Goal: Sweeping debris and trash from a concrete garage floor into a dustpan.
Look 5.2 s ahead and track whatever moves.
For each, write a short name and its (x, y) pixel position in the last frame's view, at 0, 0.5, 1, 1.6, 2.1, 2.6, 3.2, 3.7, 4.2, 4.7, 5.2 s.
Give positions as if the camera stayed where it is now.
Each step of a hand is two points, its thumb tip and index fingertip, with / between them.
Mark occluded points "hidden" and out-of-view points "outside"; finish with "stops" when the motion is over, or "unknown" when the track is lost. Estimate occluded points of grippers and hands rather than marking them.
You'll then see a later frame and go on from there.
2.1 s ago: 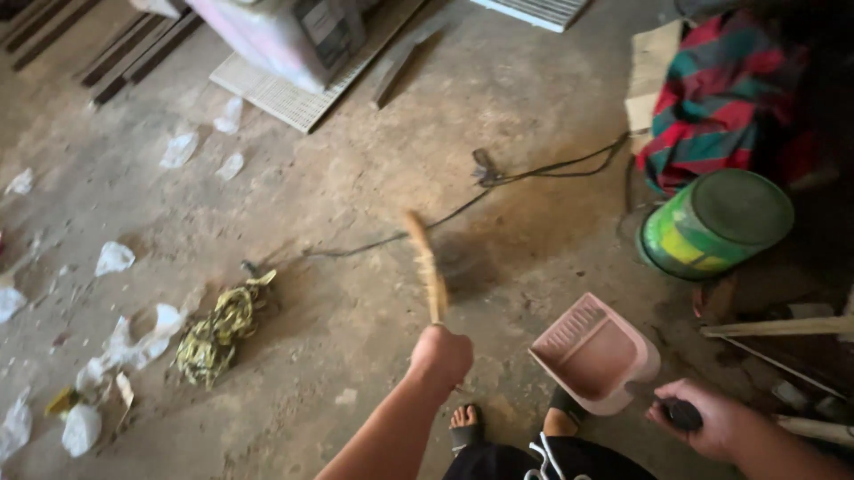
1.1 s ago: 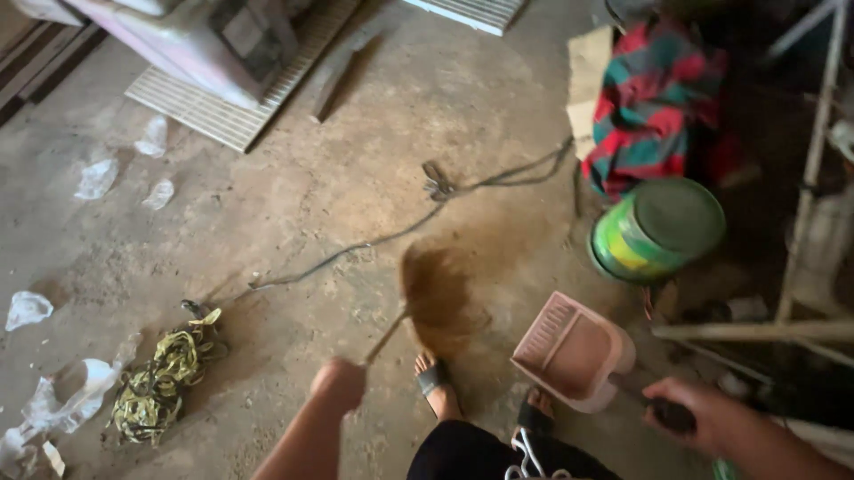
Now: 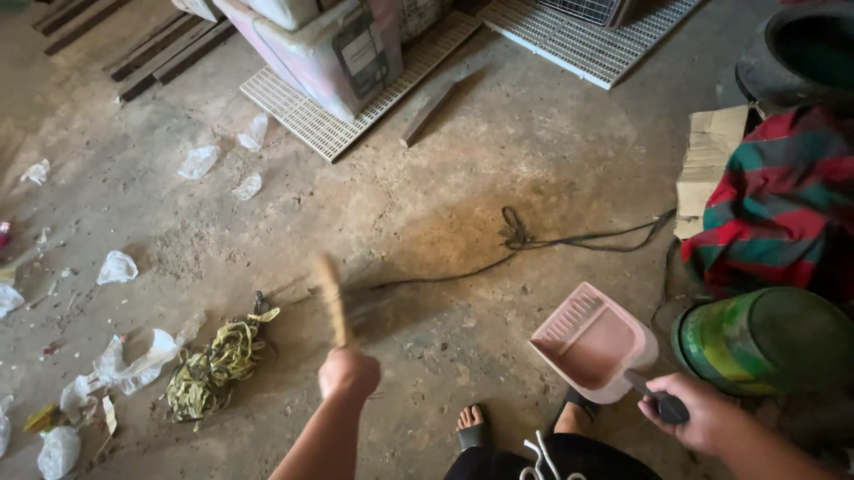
short straw hand broom: (334, 300) (600, 191) (590, 215) (449, 147) (376, 145) (372, 162) (356, 178) (335, 181) (319, 192) (254, 188) (311, 126)
pink dustpan with black handle: (594, 344) (636, 322) (680, 312) (627, 233) (565, 181) (550, 187) (526, 167) (494, 180) (486, 185) (447, 175) (495, 150)
long black cord: (515, 244) (515, 244) (515, 244) (515, 244) (515, 244) (515, 244) (515, 244) (515, 244) (515, 244) (385, 270) (395, 266)
left hand: (361, 364)/(351, 368) (536, 284)/(530, 281) (527, 280)/(519, 281) (439, 199)/(430, 203) (382, 197)/(376, 205) (378, 211)/(373, 219) (366, 229)/(361, 236) (332, 224)/(330, 232) (295, 240)/(294, 247) (273, 233)/(272, 242) (322, 193)/(322, 196)
right hand: (654, 382)/(656, 386) (727, 355)/(725, 363) (742, 380)/(741, 355) (679, 254)/(682, 258) (617, 200)/(619, 205) (600, 186)/(604, 190) (576, 170)/(582, 175) (541, 180)/(547, 182) (532, 193)/(537, 199) (504, 191)/(508, 197) (540, 173)/(544, 175)

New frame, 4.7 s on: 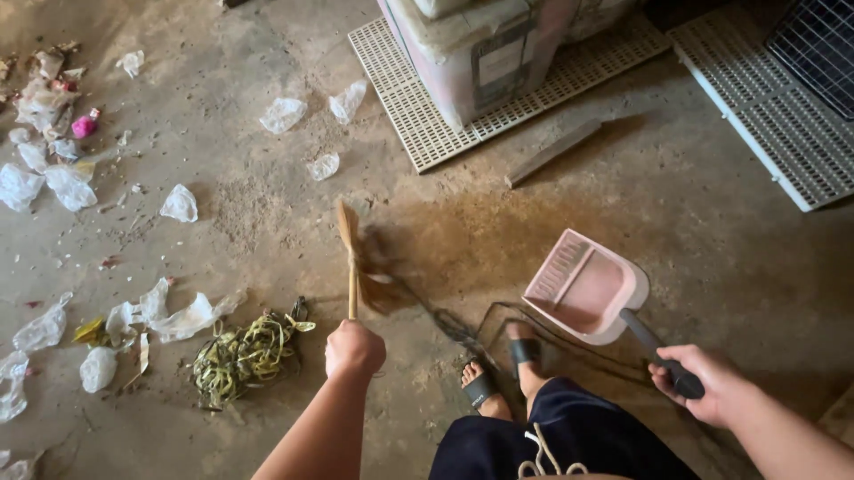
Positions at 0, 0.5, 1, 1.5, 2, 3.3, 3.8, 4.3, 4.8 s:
short straw hand broom: (355, 260) (451, 205) (741, 294) (645, 315) (446, 282) (798, 378) (687, 335) (385, 329) (477, 304)
pink dustpan with black handle: (586, 287) (663, 281) (812, 344) (818, 402) (666, 348) outside outside (670, 341) (696, 336)
long black cord: (456, 329) (468, 330) (468, 330) (468, 330) (477, 336) (515, 341) (515, 341) (404, 349) (306, 278)
left hand: (364, 336)/(357, 336) (439, 307)/(435, 302) (627, 353)/(625, 364) (557, 388)/(552, 375) (431, 362)/(424, 362) (669, 413)/(670, 402) (597, 410)/(588, 406) (405, 403)/(393, 404) (510, 418)/(491, 409)
right hand: (662, 352)/(663, 361) (721, 346)/(724, 351) (845, 411)/(846, 412) outside (728, 399)/(725, 401) outside outside (778, 425)/(776, 432) (773, 410)/(775, 417)

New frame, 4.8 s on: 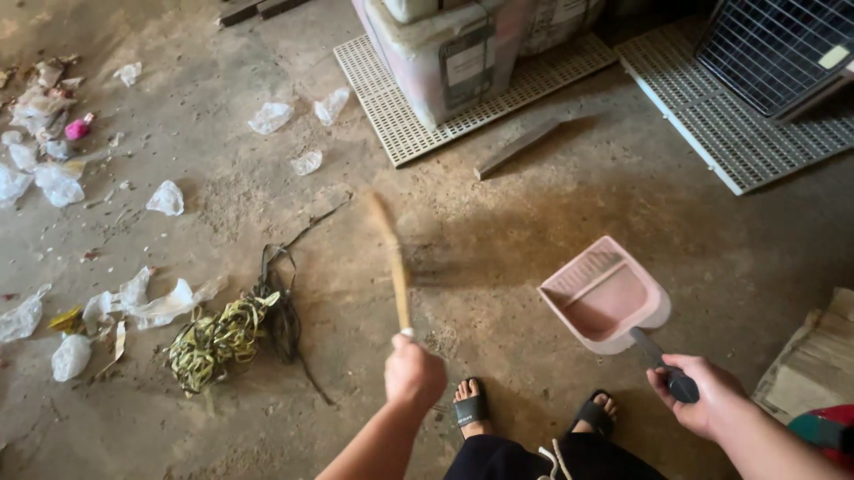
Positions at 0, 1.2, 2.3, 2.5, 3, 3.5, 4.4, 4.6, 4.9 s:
short straw hand broom: (394, 253) (666, 286) (447, 150) (560, 124) (786, 149) (669, 92) (416, 173) (451, 117) (611, 15)
pink dustpan with black handle: (604, 296) (794, 298) (629, 161) (708, 150) (816, 225) (786, 159) (605, 140) (645, 156) (702, 129)
left hand: (419, 353)/(405, 347) (599, 323)/(594, 318) (486, 210)/(482, 218) (558, 227)/(553, 226) (730, 192)/(722, 196) (639, 127)/(637, 125) (479, 183)/(471, 194) (503, 152)/(500, 163) (623, 56)/(630, 59)
right hand: (667, 356)/(669, 364) (833, 415)/(848, 397) (710, 211)/(711, 219) (773, 199)/(770, 209) (840, 293)/(841, 290) (849, 228)/(849, 217) (691, 143)/(693, 152) (709, 160)/(715, 164) (757, 132)/(757, 136)

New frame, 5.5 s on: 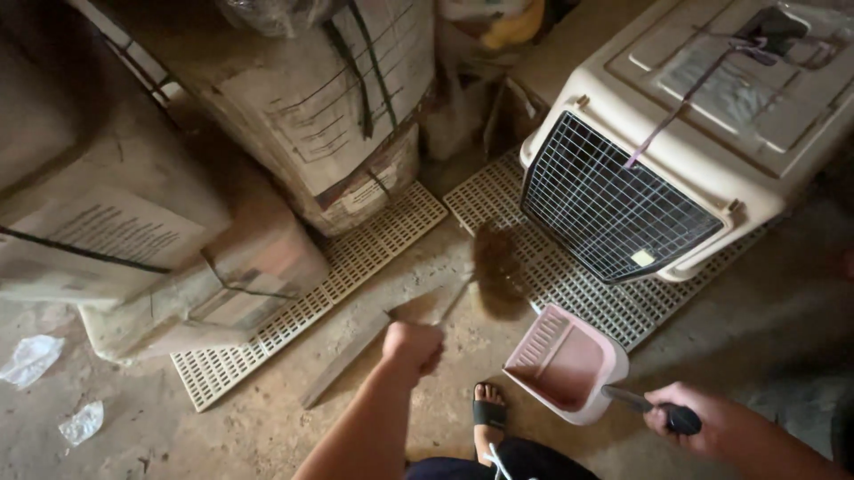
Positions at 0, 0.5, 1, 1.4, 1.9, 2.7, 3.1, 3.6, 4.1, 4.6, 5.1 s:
short straw hand broom: (486, 273) (276, 422) outside (268, 429) (374, 360) (245, 438) (361, 360) outside outside (296, 443) outside
pink dustpan with black handle: (566, 364) (494, 351) (377, 386) (466, 382) (527, 392) (418, 349) (517, 362) (401, 413) outside (464, 402) (507, 440)
left hand: (438, 334)/(437, 344) (281, 461)/(278, 468) outside outside (350, 436)/(343, 447) (279, 478)/outside (342, 448)/(339, 459) outside outside outside outside
right hand: (649, 395)/(655, 409) (562, 356)/(570, 361) (469, 381)/(473, 398) (549, 398)/(556, 406) (580, 398)/(585, 394) (506, 352)/(512, 364) (554, 363)/(559, 367) (473, 406)/(480, 413) (378, 452)/(386, 466) (544, 423)/(552, 430) (558, 438)/(564, 441)

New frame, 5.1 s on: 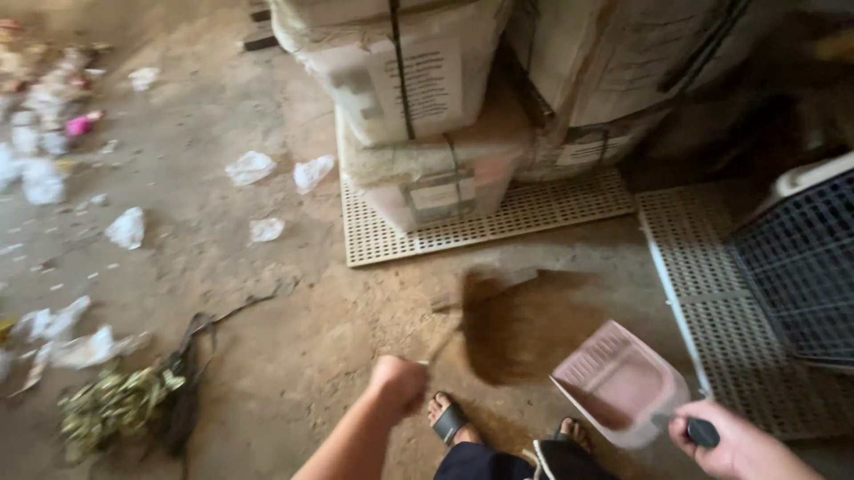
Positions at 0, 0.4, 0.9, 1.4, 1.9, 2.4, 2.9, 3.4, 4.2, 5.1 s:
short straw hand broom: (474, 324) (302, 346) (605, 276) (622, 345) (252, 419) (237, 379) (561, 243) (582, 257) outside outside
pink dustpan with black handle: (619, 384) (516, 299) (679, 375) (700, 412) (476, 354) (426, 353) (662, 316) (673, 312) (348, 322) (253, 393)
left hand: (425, 377)/(420, 385) (367, 388)/(367, 400) (581, 353)/(577, 357) (559, 402)/(560, 412) outside (295, 444)/(288, 452) (539, 325)/(542, 343) (541, 318)/(536, 329) outside outside
right hand: (680, 408)/(684, 415) (649, 360)/(644, 377) (742, 438)/(745, 446) (769, 456)/(772, 465) (572, 386)/(574, 402) (552, 391)/(551, 406) (720, 371)/(726, 377) (724, 378)/(736, 385) (426, 303)/(430, 300) (280, 287)/(286, 284)

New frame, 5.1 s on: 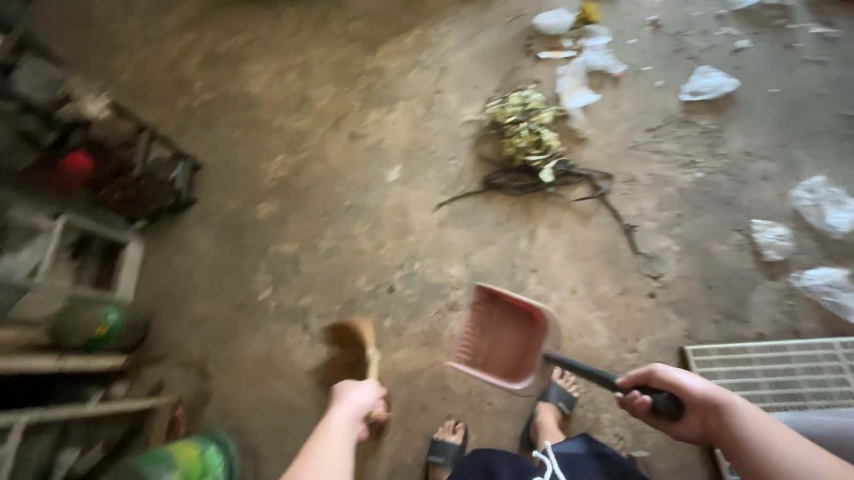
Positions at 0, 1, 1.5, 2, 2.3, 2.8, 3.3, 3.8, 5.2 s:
short straw hand broom: (364, 353) (364, 188) (285, 287) (375, 175) (405, 127) (292, 155) (350, 181) (477, 60) (350, 88)
pink dustpan with black handle: (504, 339) (490, 252) (435, 234) (488, 207) (510, 203) (429, 168) (460, 153) (550, 112) (425, 74)
long black cord: (554, 183) (554, 183) (554, 183) (554, 183) (498, 177) (526, 158) (526, 158) (504, 152) (477, 58)
tangled yellow-green rope bundle: (524, 129) (524, 129) (524, 129) (524, 129) (413, 87) (444, 38) (444, 38) (453, 16) (471, 21)
left hand: (380, 388)/(380, 395) (334, 288)/(336, 274) (282, 313)/(281, 316) (358, 219)/(358, 222) (340, 201)/(347, 202) (288, 210)/(290, 214) (357, 199)/(355, 200) (440, 113)/(439, 114) (346, 117)/(345, 118)
right hand: (625, 382)/(629, 390) (572, 286)/(579, 289) (527, 248)/(527, 254) (533, 249)/(536, 253) (537, 237)/(541, 240) (502, 183)/(500, 191) (531, 161)/(531, 167) (588, 150)/(590, 154) (475, 91)/(476, 95)

